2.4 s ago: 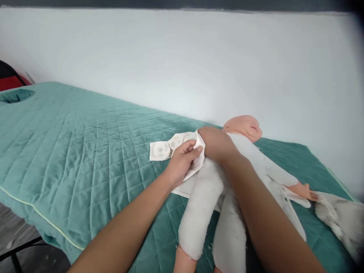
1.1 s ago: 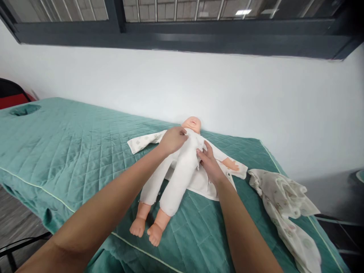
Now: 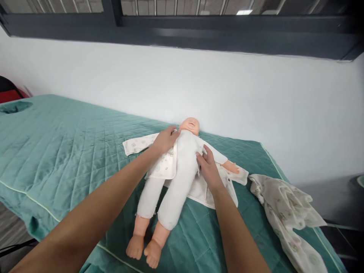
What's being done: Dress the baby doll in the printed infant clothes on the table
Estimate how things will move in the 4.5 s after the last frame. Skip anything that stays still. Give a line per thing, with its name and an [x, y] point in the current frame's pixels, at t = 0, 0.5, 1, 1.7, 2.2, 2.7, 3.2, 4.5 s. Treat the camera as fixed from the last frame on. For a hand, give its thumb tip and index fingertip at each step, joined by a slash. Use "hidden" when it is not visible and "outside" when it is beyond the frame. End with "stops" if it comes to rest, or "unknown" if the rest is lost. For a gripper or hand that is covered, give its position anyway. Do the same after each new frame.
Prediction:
baby doll: [183, 161] [188, 164] [184, 154] [176, 155] [173, 151] [174, 155] [175, 157] [171, 164]
printed long-sleeved baby shirt: [169, 155] [174, 145] [174, 145] [196, 169] [197, 166] [198, 163] [182, 154] [173, 151]
left hand: [180, 131]/[180, 129] [210, 141]/[214, 141] [219, 160]/[224, 158] [209, 148]/[215, 146] [205, 151]/[208, 149] [205, 153]/[207, 146] [208, 147]/[206, 137] unknown
right hand: [198, 152]/[202, 144] [199, 154]/[201, 144] [193, 161]/[188, 153] [230, 160]/[235, 164] unknown

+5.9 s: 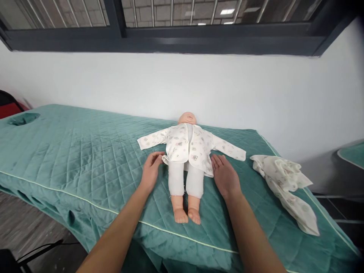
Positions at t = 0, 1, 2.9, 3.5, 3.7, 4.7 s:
baby doll: [187, 155] [185, 157] [183, 150] stops
printed long-sleeved baby shirt: [189, 146] [188, 144] [184, 141] [184, 140] [181, 139] [186, 140]
right hand: [222, 156]/[218, 154] [223, 139]/[218, 134] [195, 136]/[197, 135] [193, 122]/[192, 124] [186, 151]/[187, 138] [203, 165]/[203, 159]

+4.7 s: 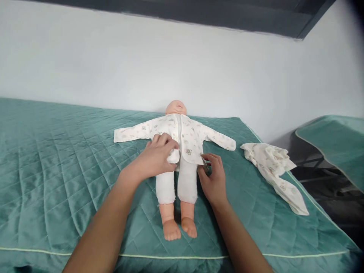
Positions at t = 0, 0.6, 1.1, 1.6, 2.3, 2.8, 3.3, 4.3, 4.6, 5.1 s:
printed long-sleeved baby shirt: [180, 136] [184, 137] [200, 142] [204, 150] stops
printed baby pants: [273, 167] [273, 167] [273, 167] [283, 168] [277, 164] hidden hidden hidden hidden [176, 235]
left hand: [173, 164]/[177, 151] [146, 128]/[146, 130] [124, 148]/[126, 147] [135, 176]/[134, 168] [180, 181]/[184, 173] unknown
right hand: [202, 165]/[201, 158] [196, 161]/[192, 154] [223, 149]/[217, 152] [254, 167]/[257, 160] [293, 159]/[295, 155] unknown

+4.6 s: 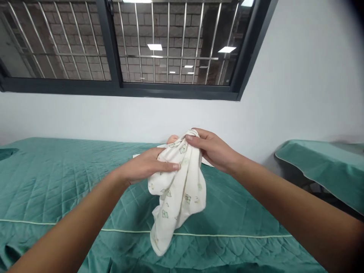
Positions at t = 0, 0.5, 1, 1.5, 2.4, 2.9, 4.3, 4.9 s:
printed baby pants: [177, 186] [167, 171] [166, 179] [176, 196] [177, 214] [177, 203] [169, 185] [167, 184]
left hand: [180, 163]/[183, 159] [178, 147]/[178, 149] [169, 149]/[174, 150] [184, 177]/[184, 176] [178, 198]/[179, 201] [183, 189]/[186, 186] [169, 176]/[173, 169] [166, 163]/[168, 164]
right hand: [185, 135]/[185, 141] [175, 139]/[170, 139] [169, 171]/[163, 167] [184, 186]/[179, 183] [181, 199]/[178, 198] [188, 185]/[185, 181] [171, 161]/[177, 164] [165, 167]/[166, 170]

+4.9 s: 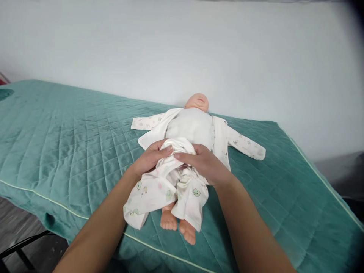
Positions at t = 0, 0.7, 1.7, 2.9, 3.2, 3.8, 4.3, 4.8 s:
baby doll: [191, 135] [191, 135] [191, 135] [191, 135] [191, 135] [188, 140] stops
printed baby pants: [172, 184] [175, 186] [177, 185] [179, 188] [178, 207] [189, 234] [175, 223] [172, 220]
left hand: [175, 147]/[180, 147] [174, 147]/[175, 148] [169, 152]/[172, 152] [172, 164]/[177, 162] [180, 189]/[181, 182] [179, 259]/[177, 221] [151, 227]/[153, 213] [156, 218]/[157, 206]
right hand: [173, 157]/[174, 159] [173, 180]/[166, 165] [173, 185]/[165, 168] [177, 185]/[170, 176] [176, 189]/[166, 176] [180, 199]/[184, 197] [174, 199]/[186, 197] [175, 194]/[185, 195]

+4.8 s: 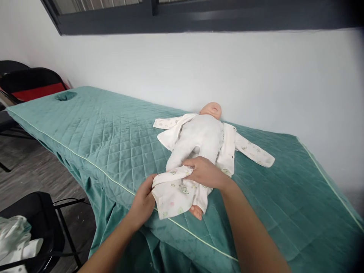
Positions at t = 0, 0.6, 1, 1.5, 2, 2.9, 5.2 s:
printed baby pants: [178, 192] [182, 179] [185, 175] [189, 177] [188, 180] [188, 173] [191, 165]
left hand: [167, 187]/[168, 182] [168, 159]/[171, 158] [173, 149]/[179, 148] [175, 153]/[177, 153] [179, 163]/[182, 159] [184, 142]/[183, 146] [189, 128]/[187, 130]
right hand: [183, 174]/[190, 177] [183, 166]/[188, 168] [189, 156]/[192, 156] [200, 155]/[200, 157] [193, 169]/[196, 165] [193, 157]/[199, 160] unknown

